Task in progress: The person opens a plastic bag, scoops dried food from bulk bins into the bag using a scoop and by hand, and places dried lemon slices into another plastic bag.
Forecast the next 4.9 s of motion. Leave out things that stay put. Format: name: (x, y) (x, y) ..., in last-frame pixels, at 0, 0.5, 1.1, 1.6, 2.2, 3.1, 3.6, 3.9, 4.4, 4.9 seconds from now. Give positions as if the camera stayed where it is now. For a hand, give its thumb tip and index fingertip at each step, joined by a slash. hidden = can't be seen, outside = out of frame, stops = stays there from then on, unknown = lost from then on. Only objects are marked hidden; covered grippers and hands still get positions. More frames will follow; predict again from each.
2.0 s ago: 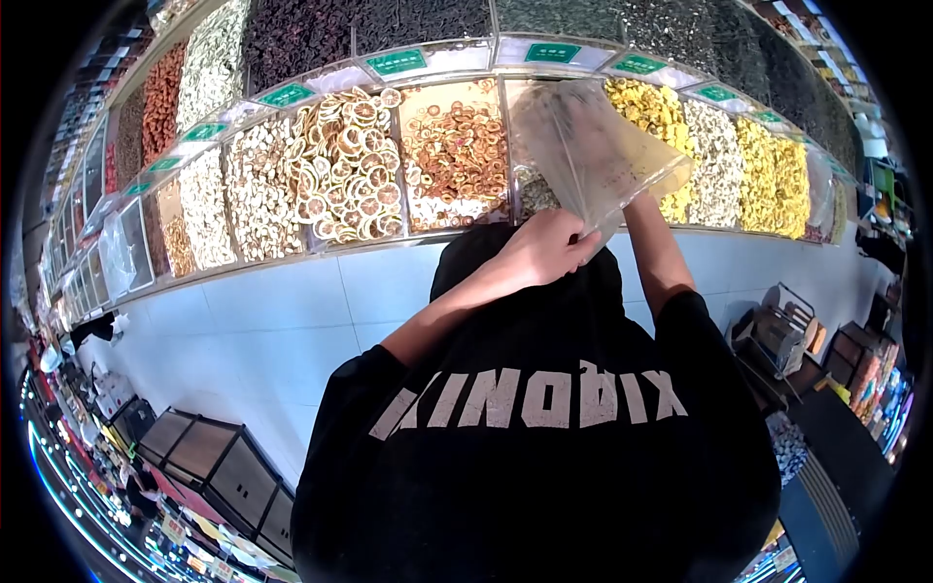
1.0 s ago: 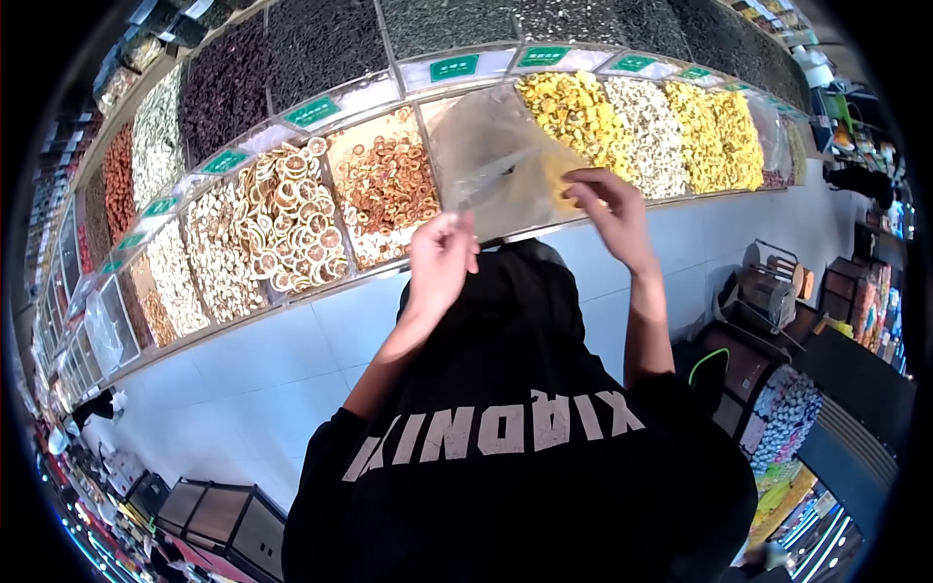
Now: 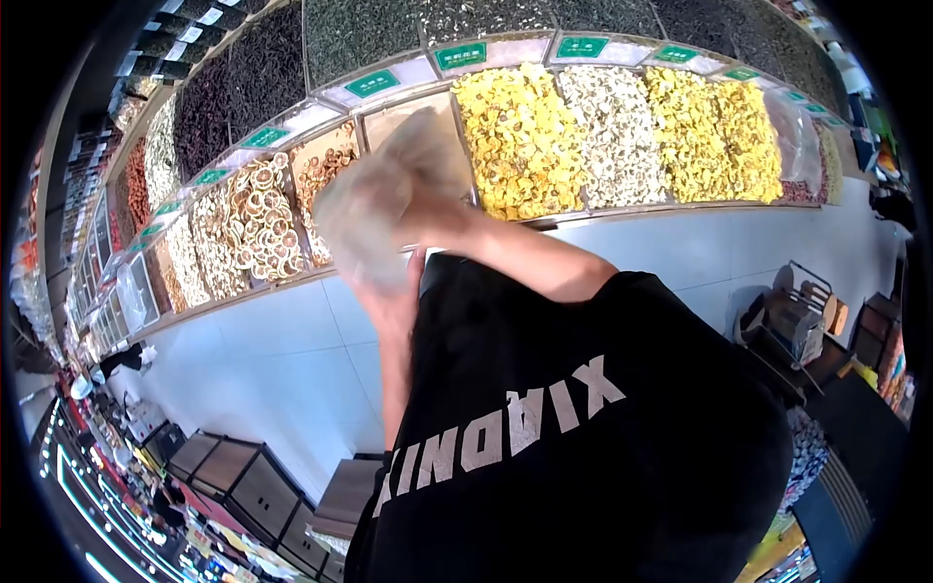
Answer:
clear plastic bag with brown dried fruit: (386, 201) (399, 324) (337, 379) (338, 413) (329, 368) (413, 131) (418, 126) (432, 133) (413, 150) (413, 150)
left hand: (414, 245)/(348, 228) (397, 350)/(361, 340) (362, 383)/(358, 367) (338, 420)/(321, 410) (322, 376)/(320, 368) (396, 149)/(390, 155) (412, 156)/(385, 120) (429, 155)/(408, 130) (693, 268)/(692, 254) (758, 248)/(748, 246)
right hand: (360, 218)/(340, 204) (376, 379)/(378, 369) (328, 391)/(308, 360) (353, 410)/(351, 412) (393, 284)/(388, 287) (410, 189)/(416, 137) (410, 192)/(413, 154) (495, 248)/(508, 213) (705, 298)/(708, 293) (797, 197)/(810, 200)

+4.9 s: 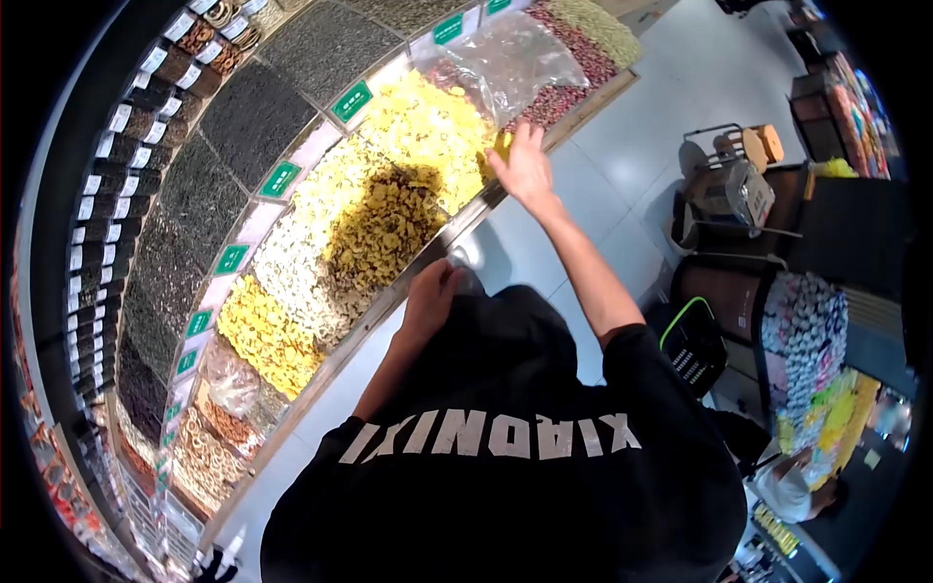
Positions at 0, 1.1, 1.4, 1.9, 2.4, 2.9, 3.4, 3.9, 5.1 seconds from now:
clear plastic bag: (507, 66) (531, 70) (530, 161) (495, 318) (450, 448) (424, 498) (372, 498) (313, 526) (233, 537)
left hand: (461, 274)/(450, 281) (529, 175)/(544, 176) (490, 208)/(485, 197) (473, 406)/(477, 402) (471, 497)/(472, 496) (437, 546)/(442, 544) (369, 539)/(374, 538) (311, 549)/(314, 548) (223, 560)/(225, 562)
right hand: (489, 152)/(520, 128) (574, 75)/(574, 73) (589, 213)/(587, 205) (585, 266)/(576, 257) (478, 432)/(457, 429) (405, 478)/(415, 480) (361, 492)/(358, 480) (286, 527)/(284, 520) (212, 519)/(216, 519)

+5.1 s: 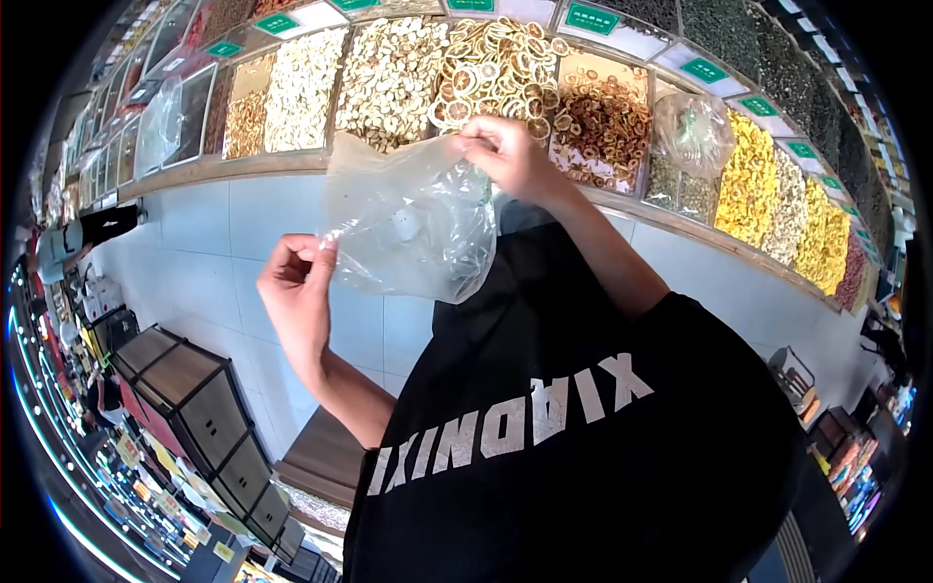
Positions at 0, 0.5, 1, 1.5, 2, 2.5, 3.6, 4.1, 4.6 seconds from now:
clear plastic bag: (408, 219) (350, 131) (339, 69) (335, 76) (335, 75) (350, 75) (314, 79) (315, 70) (348, 62)
small bunch of dried lemon slices: hidden hidden (458, 71) (458, 76) (456, 79) (468, 73) (309, 69) hidden hidden
left hand: (330, 242)/(326, 249) (304, 92)/(290, 103) (323, 59)/(314, 67) (329, 68)/(322, 75) (334, 67)/(325, 75) (353, 67)/(345, 74) (361, 70)/(357, 72) (350, 67)/(347, 69) (351, 49)/(348, 54)
right hand: (456, 149)/(463, 157) (412, 103)/(416, 112) (454, 79)/(480, 60) (457, 86)/(474, 67) (451, 86)/(473, 76) (459, 81)/(474, 77) (331, 90)/(327, 83) (352, 94)/(353, 94) (487, 97)/(524, 74)

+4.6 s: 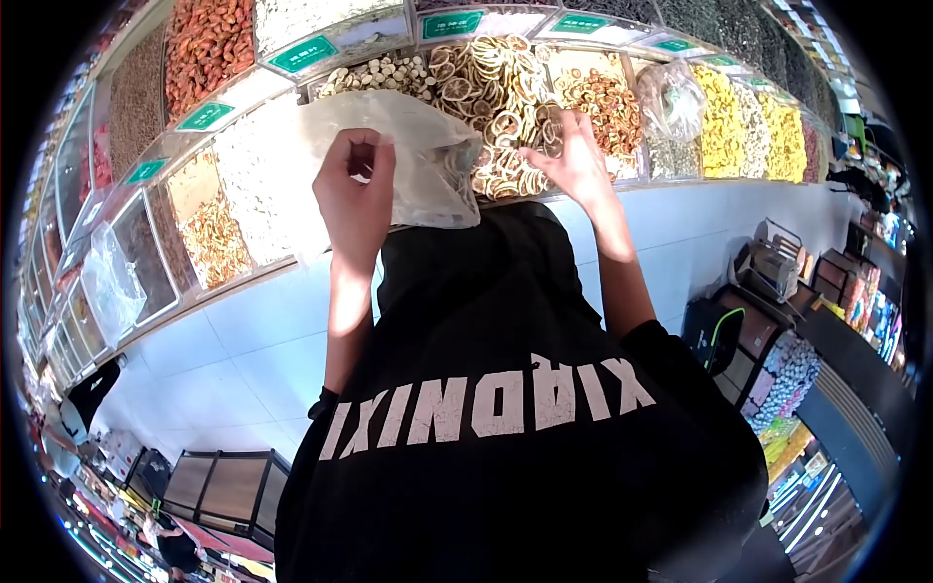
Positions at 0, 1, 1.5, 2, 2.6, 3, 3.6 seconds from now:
clear plastic bag: (391, 157) (393, 151) (395, 151) (386, 148) (379, 145) (369, 147) (344, 156)
large handful of dried lemon slices: hidden (520, 65) (524, 64) (518, 70) (543, 63) (484, 125) (353, 139)
left hand: (388, 140)/(384, 146) (518, 180)/(511, 158) (491, 181)/(487, 146) (470, 160)/(462, 158) (442, 144)/(438, 145) (416, 138)/(416, 138) (402, 183)/(394, 180)
right hand: (528, 147)/(556, 112) (489, 116)/(519, 75) (501, 107)/(523, 78) (511, 96)/(526, 73) (533, 80)/(535, 65) (492, 122)/(475, 104) (324, 121)/(310, 143)

